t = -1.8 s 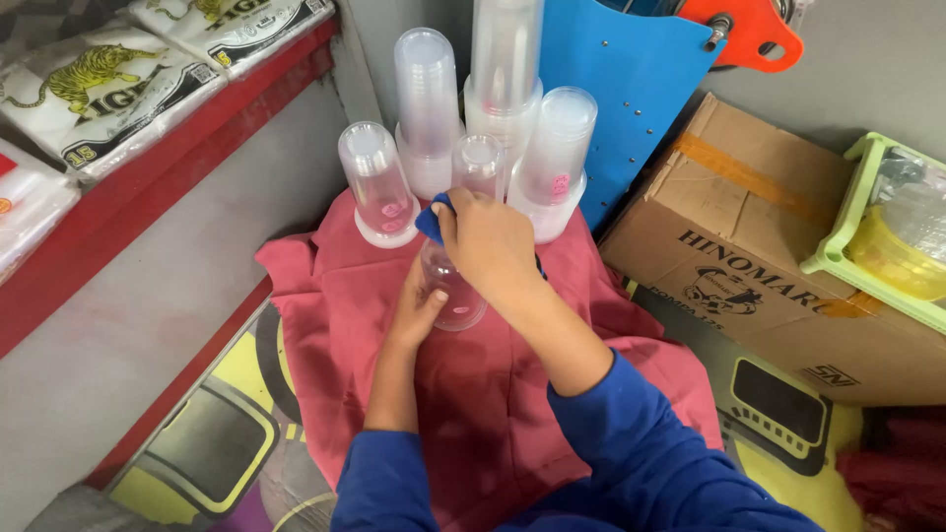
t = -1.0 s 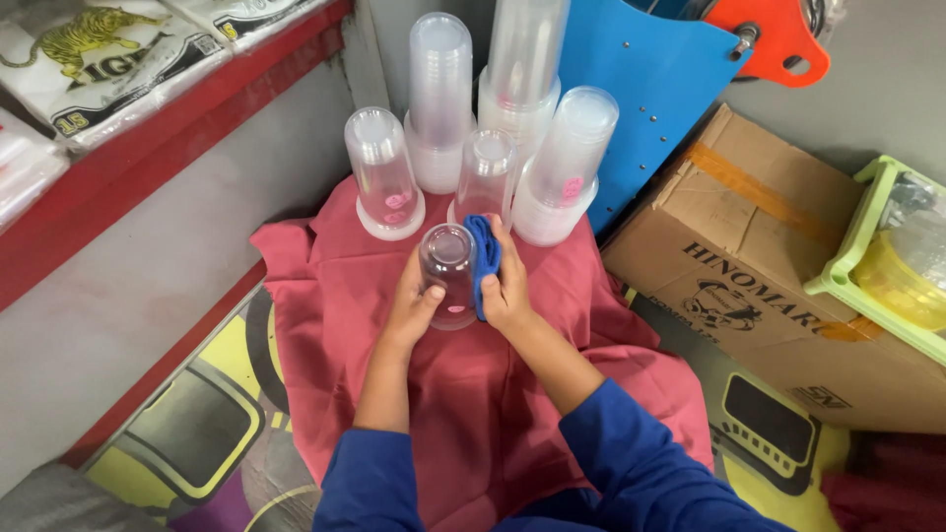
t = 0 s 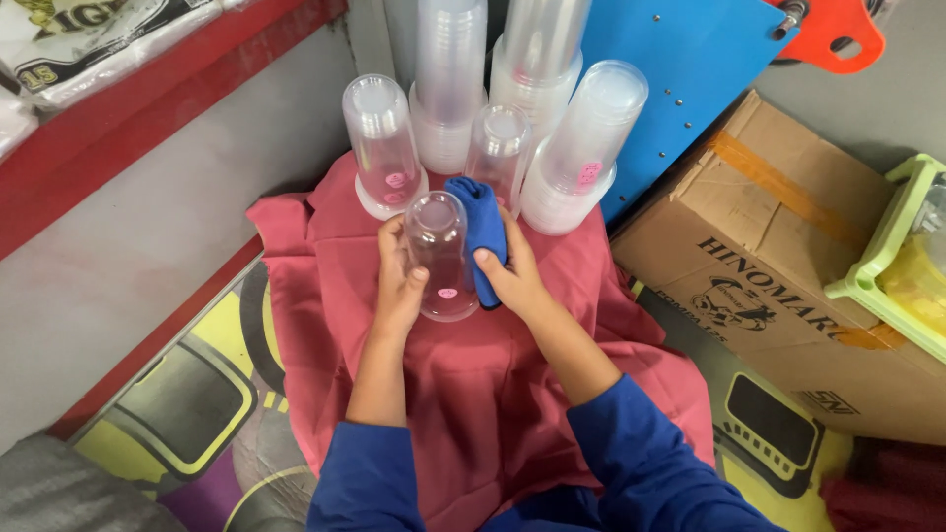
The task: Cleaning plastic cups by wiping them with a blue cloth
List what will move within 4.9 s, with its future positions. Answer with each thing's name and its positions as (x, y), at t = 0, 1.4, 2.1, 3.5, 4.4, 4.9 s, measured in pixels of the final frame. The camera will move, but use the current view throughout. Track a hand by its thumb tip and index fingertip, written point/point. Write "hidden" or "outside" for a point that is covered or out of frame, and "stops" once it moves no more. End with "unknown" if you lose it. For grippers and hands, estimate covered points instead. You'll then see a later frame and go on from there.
left hand: (419, 271)/(410, 212) (439, 263)/(426, 215) (445, 269)/(429, 211) (461, 280)/(426, 216) (426, 258)/(423, 231) (416, 253)/(411, 226)
right hand: (479, 248)/(492, 199) (499, 244)/(512, 191) (503, 248)/(517, 208) (488, 260)/(506, 203) (491, 256)/(513, 200) (491, 254)/(513, 197)

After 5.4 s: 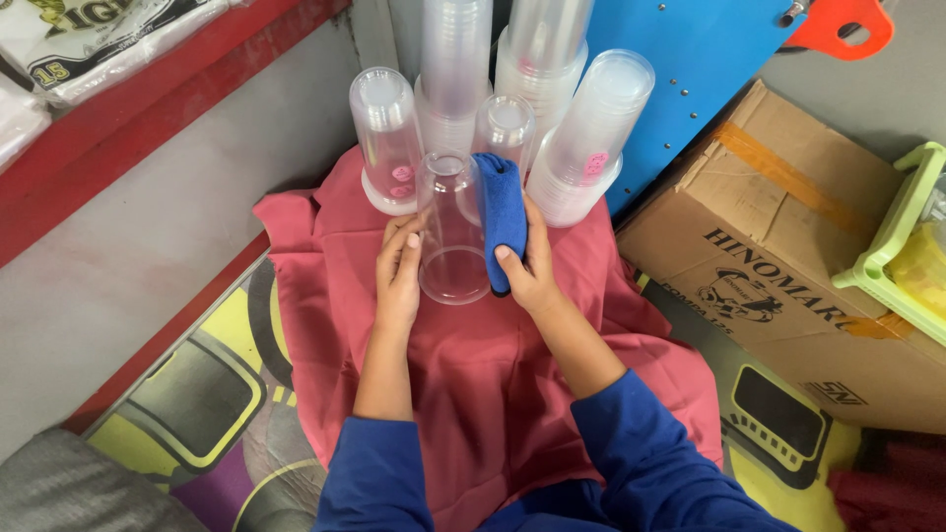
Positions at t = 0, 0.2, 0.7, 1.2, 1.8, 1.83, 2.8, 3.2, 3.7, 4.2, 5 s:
clear plastic cup with pink sticker: (451, 228) (450, 227) (452, 237) (447, 234) (451, 237) (452, 237) (451, 244) stops
left hand: (415, 237)/(431, 219) (432, 255)/(430, 211) (456, 267)/(428, 205) (440, 256)/(422, 191) (459, 266)/(421, 203) (457, 267)/(420, 204) (448, 262)/(420, 203) (463, 272)/(420, 216) (456, 280)/(447, 211) (426, 255)/(427, 210) (425, 257)/(421, 207)

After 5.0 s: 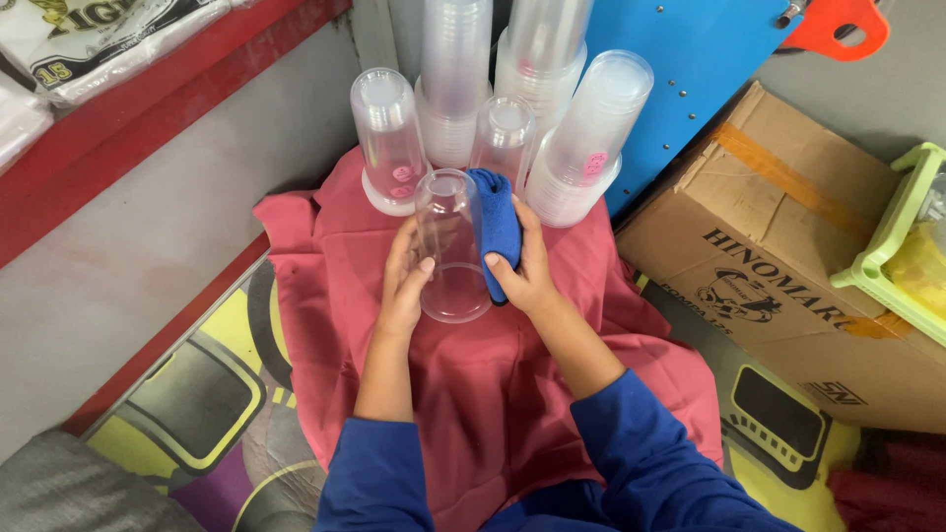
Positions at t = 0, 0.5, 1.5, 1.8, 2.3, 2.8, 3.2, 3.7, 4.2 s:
left hand: (425, 256)/(422, 206) (460, 267)/(428, 206) (447, 263)/(422, 213) (432, 254)/(421, 211) (416, 240)/(417, 211) (444, 254)/(421, 212) (444, 261)/(415, 212) (435, 263)/(425, 206) (461, 268)/(420, 209)

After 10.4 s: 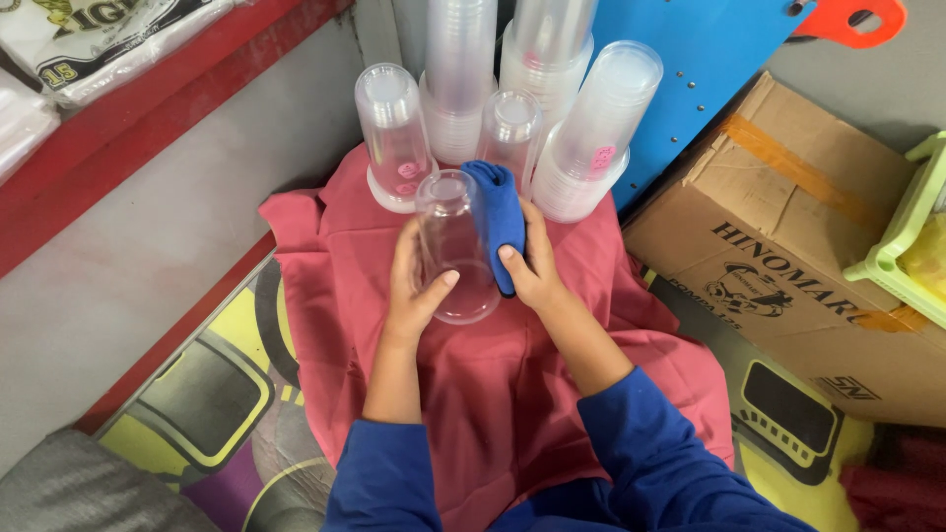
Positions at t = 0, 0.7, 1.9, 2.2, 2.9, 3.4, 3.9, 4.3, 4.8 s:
clear plastic cup with pink sticker: (457, 247) (455, 248) (458, 261) (456, 266) (459, 263) (466, 259) (436, 240) (440, 240) (441, 248)
folded blue cloth: (500, 222) (498, 224) (412, 183) (393, 231) (431, 213) (453, 195) (517, 236) (518, 262) (558, 276)
left hand: (458, 271)/(424, 212) (479, 278)/(424, 206) (483, 284)/(440, 214) (477, 289)/(439, 220) (478, 288)/(444, 216) (486, 285)/(452, 212) (459, 261)/(400, 204) (460, 267)/(395, 202) (434, 276)/(393, 218)
right hand: (502, 245)/(510, 195) (500, 249)/(517, 197) (426, 192)/(440, 165) (414, 245)/(399, 211) (448, 237)/(440, 196) (464, 198)/(458, 176) (526, 236)/(528, 216) (508, 275)/(502, 230) (465, 292)/(466, 201)

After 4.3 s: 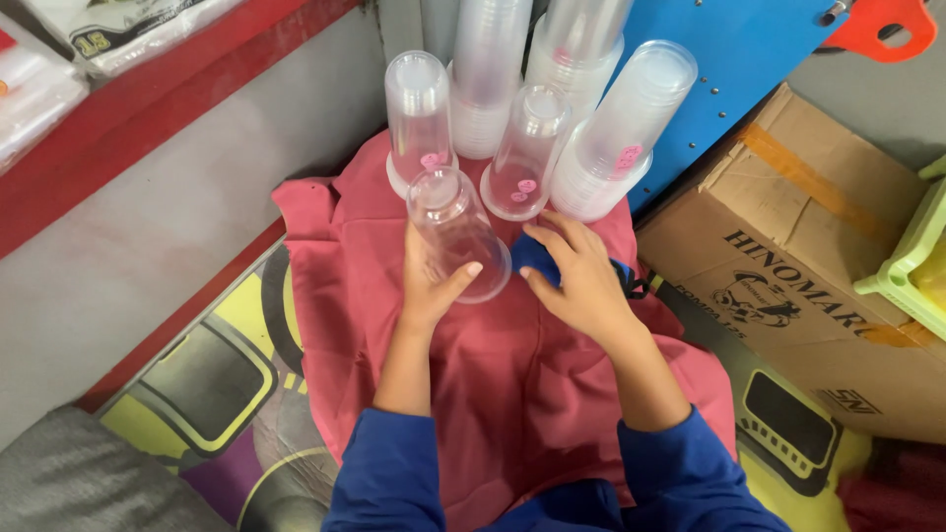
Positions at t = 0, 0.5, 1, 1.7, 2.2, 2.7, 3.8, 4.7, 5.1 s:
clear plastic cup with pink sticker: (460, 235) (462, 242) (479, 197) (591, 85) (534, 100) (518, 148) (523, 154) stops
folded blue cloth: (544, 259) (595, 274) stops
left hand: (479, 263)/(416, 194) (455, 270)/(414, 210) (472, 262)/(452, 202) (459, 260)/(451, 204) (462, 258)/(457, 206) (485, 247)/(473, 195) (520, 260)/(487, 204) (521, 264)/(490, 211) (517, 263)/(489, 212)
right hand: (526, 273)/(523, 228) (484, 287)/(490, 196) (497, 276)/(541, 183) (519, 164)/(623, 121) (504, 176)/(576, 128) (501, 205)/(560, 156) (515, 217)/(554, 168) (516, 215)/(557, 165) (523, 211)/(560, 173)

